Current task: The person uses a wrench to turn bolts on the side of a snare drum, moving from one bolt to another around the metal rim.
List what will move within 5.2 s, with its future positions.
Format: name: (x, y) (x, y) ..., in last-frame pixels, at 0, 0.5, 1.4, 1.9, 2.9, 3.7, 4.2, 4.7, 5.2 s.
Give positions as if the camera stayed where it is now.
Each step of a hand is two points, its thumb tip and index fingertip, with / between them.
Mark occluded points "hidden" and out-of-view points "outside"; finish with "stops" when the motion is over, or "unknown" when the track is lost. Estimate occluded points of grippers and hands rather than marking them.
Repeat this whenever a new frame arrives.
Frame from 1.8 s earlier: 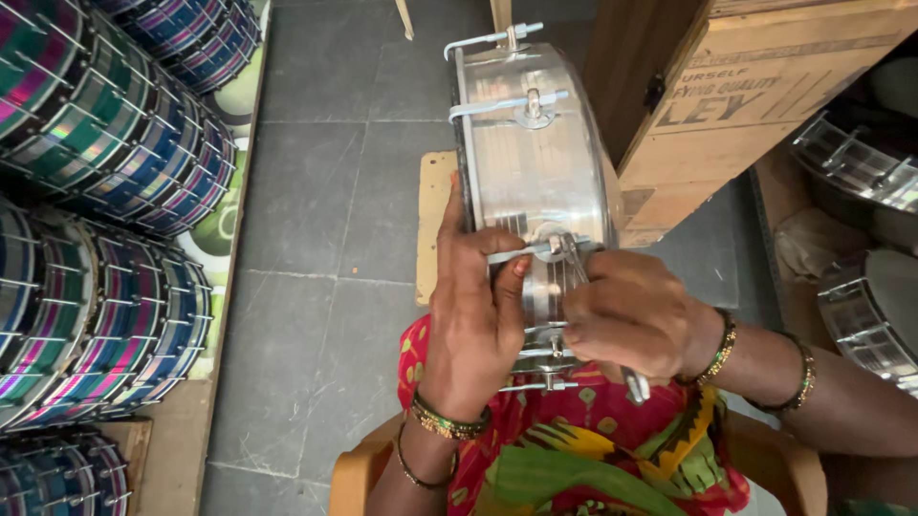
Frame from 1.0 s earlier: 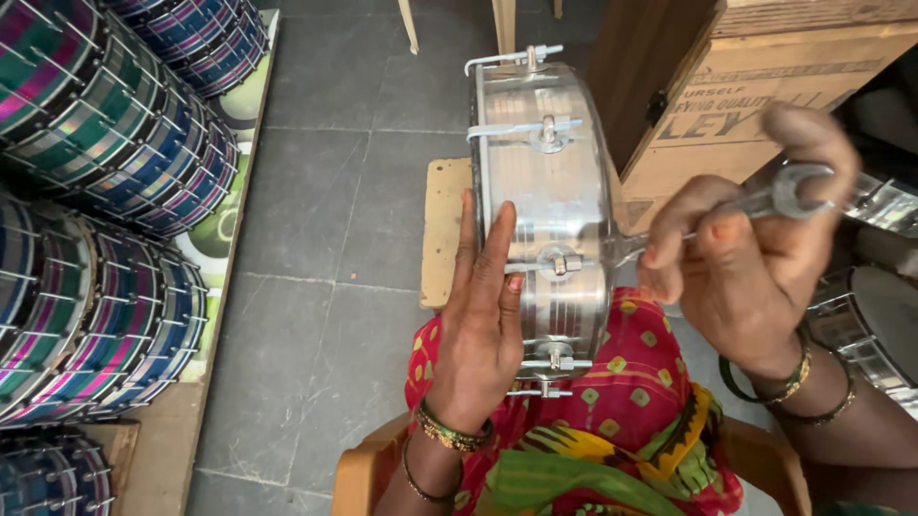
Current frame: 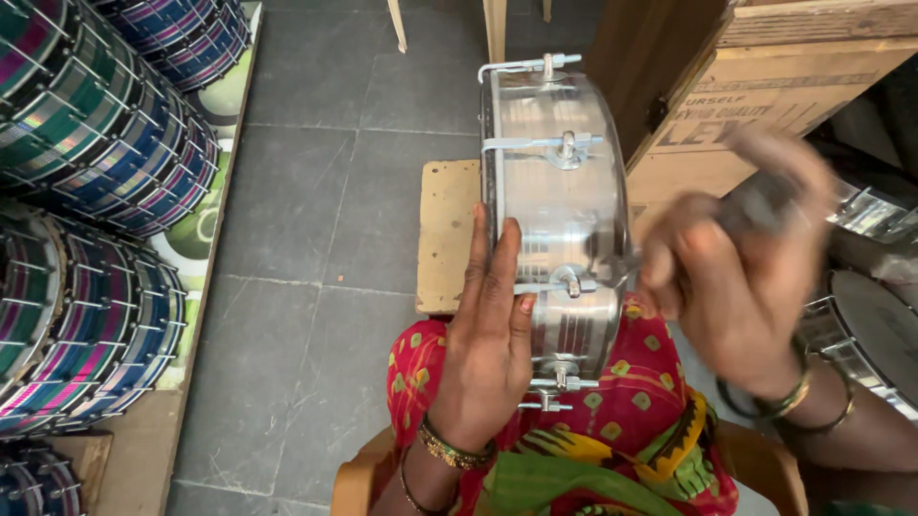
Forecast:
silver snare drum: (556, 226) (561, 237) (565, 224) (562, 227) (556, 222) (562, 225) (548, 221) (537, 212) (515, 215)
steel open-ended wrench: (696, 236) (640, 210) (691, 357) (696, 228) (719, 332) (666, 355) (661, 235) (648, 161) (837, 252)
left hand: (524, 290)/(508, 222) (535, 308)/(521, 237) (538, 308)/(529, 241) (538, 307)/(520, 239) (525, 294)/(507, 223) (538, 302)/(520, 233) (534, 299)/(493, 225) (564, 322)/(539, 299) (505, 284)/(498, 271)
right hand: (702, 216)/(728, 147) (637, 179)/(618, 119) (674, 323)/(710, 291) (695, 219)/(702, 143) (681, 313)/(728, 259) (667, 373)/(645, 345) (644, 200)/(636, 164) (652, 116)/(641, 95) (889, 233)/(864, 186)

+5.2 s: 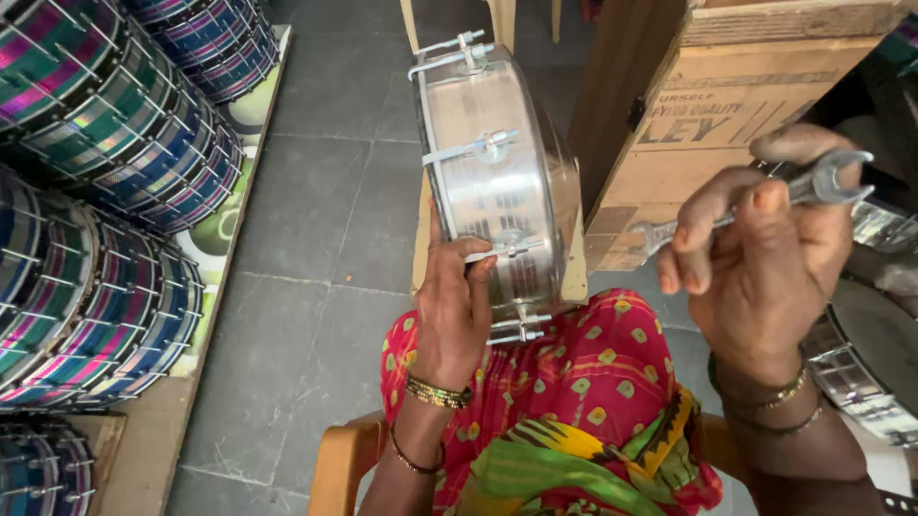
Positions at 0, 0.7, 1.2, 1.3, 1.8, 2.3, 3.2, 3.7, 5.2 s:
silver snare drum: (495, 193) (513, 205) (507, 203) (502, 201) (501, 204) (506, 199) (521, 201) (527, 208) (521, 203)
steel open-ended wrench: (746, 209) (643, 140) (566, 118) (588, 163) (590, 118) (532, 128) (586, 256) (573, 265) (567, 250)
left hand: (485, 256)/(478, 242) (501, 213)/(499, 196) (502, 205)/(496, 189) (500, 204)/(491, 188) (492, 208)/(482, 189) (502, 208)/(490, 187) (514, 210)/(499, 188) (514, 213)/(502, 190) (515, 203)/(499, 184)
right hand: (781, 189)/(767, 153) (644, 108)/(664, 63) (555, 94)/(556, 60) (570, 152)/(561, 149) (579, 96)/(603, 41) (498, 84)/(499, 84) (553, 288)/(582, 287) (544, 359)/(562, 317) (549, 322)/(542, 307)

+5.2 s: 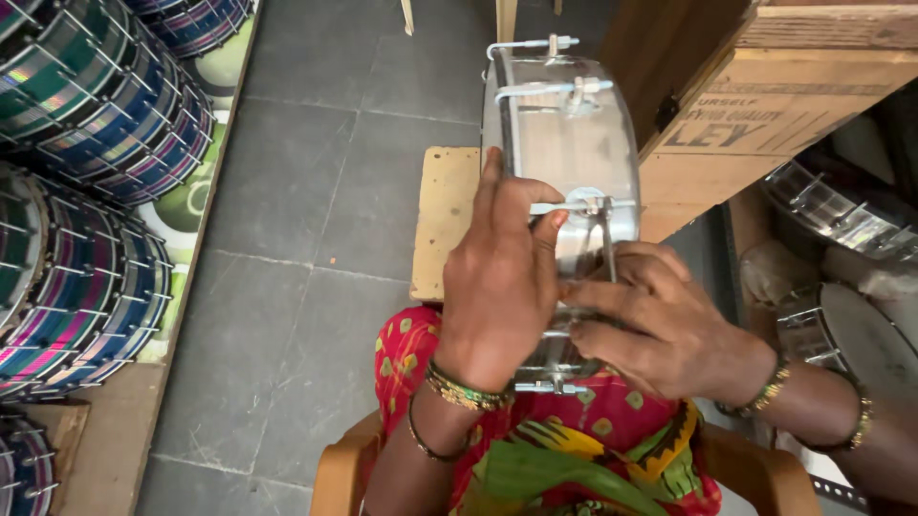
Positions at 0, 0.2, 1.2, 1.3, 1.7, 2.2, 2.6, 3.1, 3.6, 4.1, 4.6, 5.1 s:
steel open-ended wrench: (610, 265) (619, 269) (636, 109) (646, 124) (597, 268) (669, 121) (679, 192) (707, 110) (623, 273) (658, 118) (642, 305) (641, 121)
left hand: (558, 211)/(540, 189) (556, 211)/(541, 191) (558, 218)/(542, 193) (557, 215)/(541, 188) (554, 212)/(540, 191) (555, 227)/(535, 206) (549, 215)/(534, 194) (551, 212)/(536, 194) (549, 213)/(535, 189) (554, 216)/(540, 195) stops
right hand: (584, 344)/(582, 331) (595, 357)/(607, 342) (629, 25)/(612, 42) (639, 55)/(630, 53) (573, 327)/(572, 319) (698, 28)/(659, 27) (638, 189)/(636, 176) (752, 44)/(722, 42) (581, 308)/(590, 297) (672, 43)/(630, 44) (605, 337)/(615, 339) (650, 39)/(613, 31)

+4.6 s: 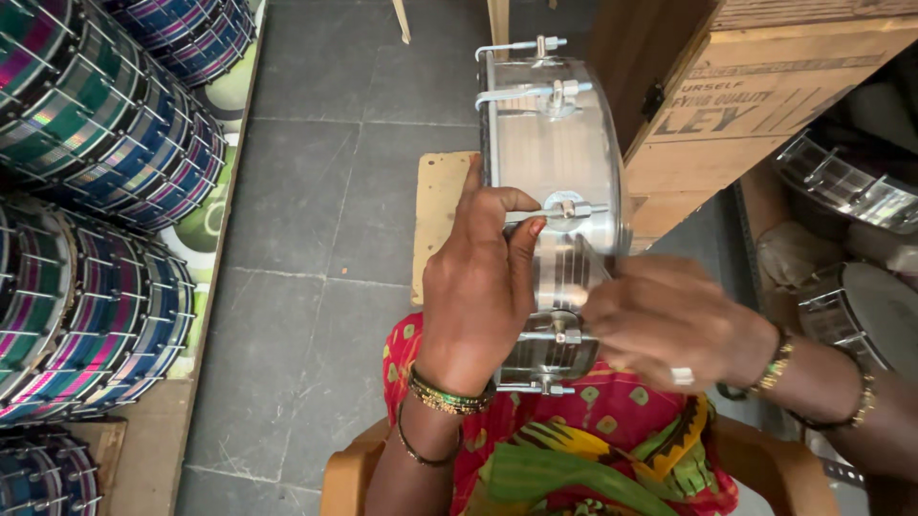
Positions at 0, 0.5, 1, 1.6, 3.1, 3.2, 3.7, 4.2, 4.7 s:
steel open-ended wrench: (628, 301) (606, 123) (678, 303) (626, 178) (727, 232) (724, 243) (628, 268) (608, 131) (614, 251)
left hand: (534, 215)/(516, 197) (529, 222)/(512, 202) (520, 217)/(505, 200) (523, 220)/(505, 203) (520, 274)/(463, 202) (532, 278)/(464, 205) (568, 297)/(472, 209) (589, 357)/(476, 219) (590, 353)/(476, 223)
right hand: (592, 334)/(605, 336) (603, 47)/(574, 41) (639, 334)/(671, 349) (603, 176)/(596, 156) (776, 245)/(820, 166) (751, 255)/(799, 182) (647, 293)/(644, 267) (614, 64)/(595, 39) (619, 263)/(621, 208)

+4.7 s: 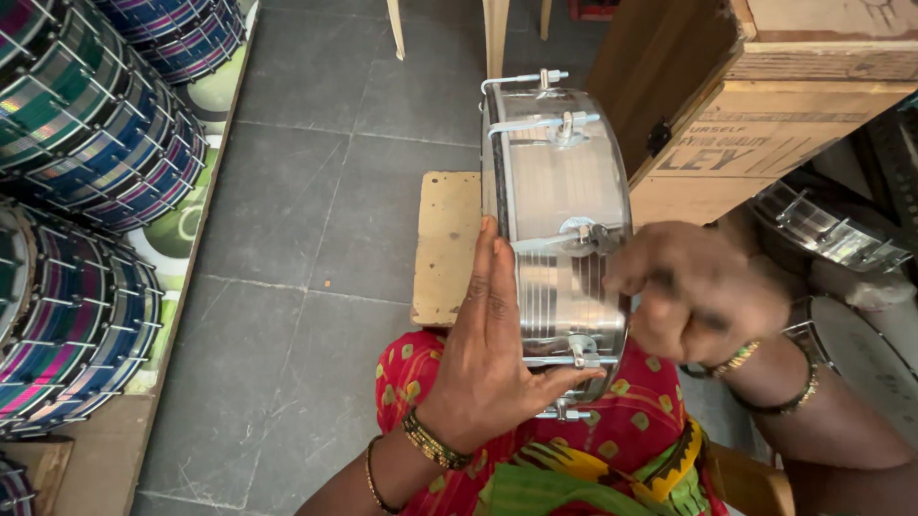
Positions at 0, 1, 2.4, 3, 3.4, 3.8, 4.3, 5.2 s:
steel open-ended wrench: (657, 280) (640, 157) (706, 249) (680, 256) (693, 150) (655, 195) (682, 261) (624, 145)
left hand: (602, 377)/(500, 241) (591, 380)/(494, 229) (580, 377)/(482, 210) (580, 377)/(482, 211) (577, 378)/(479, 212) (580, 379)/(481, 213) (576, 378)/(481, 212) (580, 374)/(479, 206)
right hand: (658, 291)/(669, 237) (639, 98)/(637, 53) (682, 248)/(698, 227) (665, 245)/(712, 196) (715, 105)/(752, 27) (647, 169)/(674, 97) (665, 253)/(751, 234) (617, 115)/(627, 45)

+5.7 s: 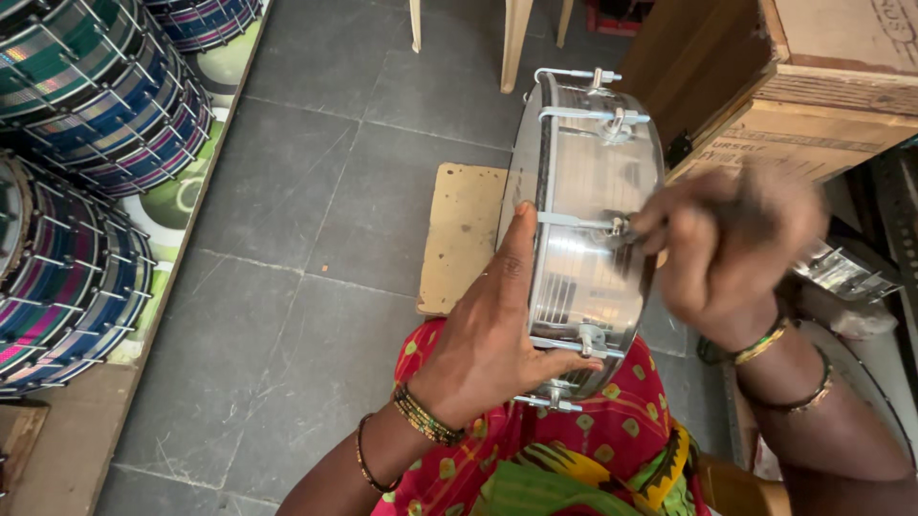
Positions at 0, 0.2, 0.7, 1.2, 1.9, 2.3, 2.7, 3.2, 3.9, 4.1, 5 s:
steel open-ended wrench: (696, 218) (654, 150) (686, 180) (735, 251) (716, 238) (675, 151) (690, 229) (675, 162) (735, 328) (710, 320) (691, 282)
left hand: (594, 376)/(515, 203) (597, 373)/(512, 202) (598, 374)/(516, 204) (600, 370)/(514, 200) (600, 375)/(521, 204) (602, 370)/(519, 205) (599, 373)/(515, 205) (601, 369)/(523, 206) (585, 363)/(536, 211) stops
right hand: (692, 196)/(743, 140) (656, 98)/(651, 48) (689, 140)/(712, 69) (714, 239)/(771, 199) (706, 232)/(747, 179) (679, 104)/(684, 51) (695, 215)/(727, 161) (669, 105)/(673, 48) (748, 313)/(779, 250) (715, 306)/(746, 241) (705, 286)/(754, 289)

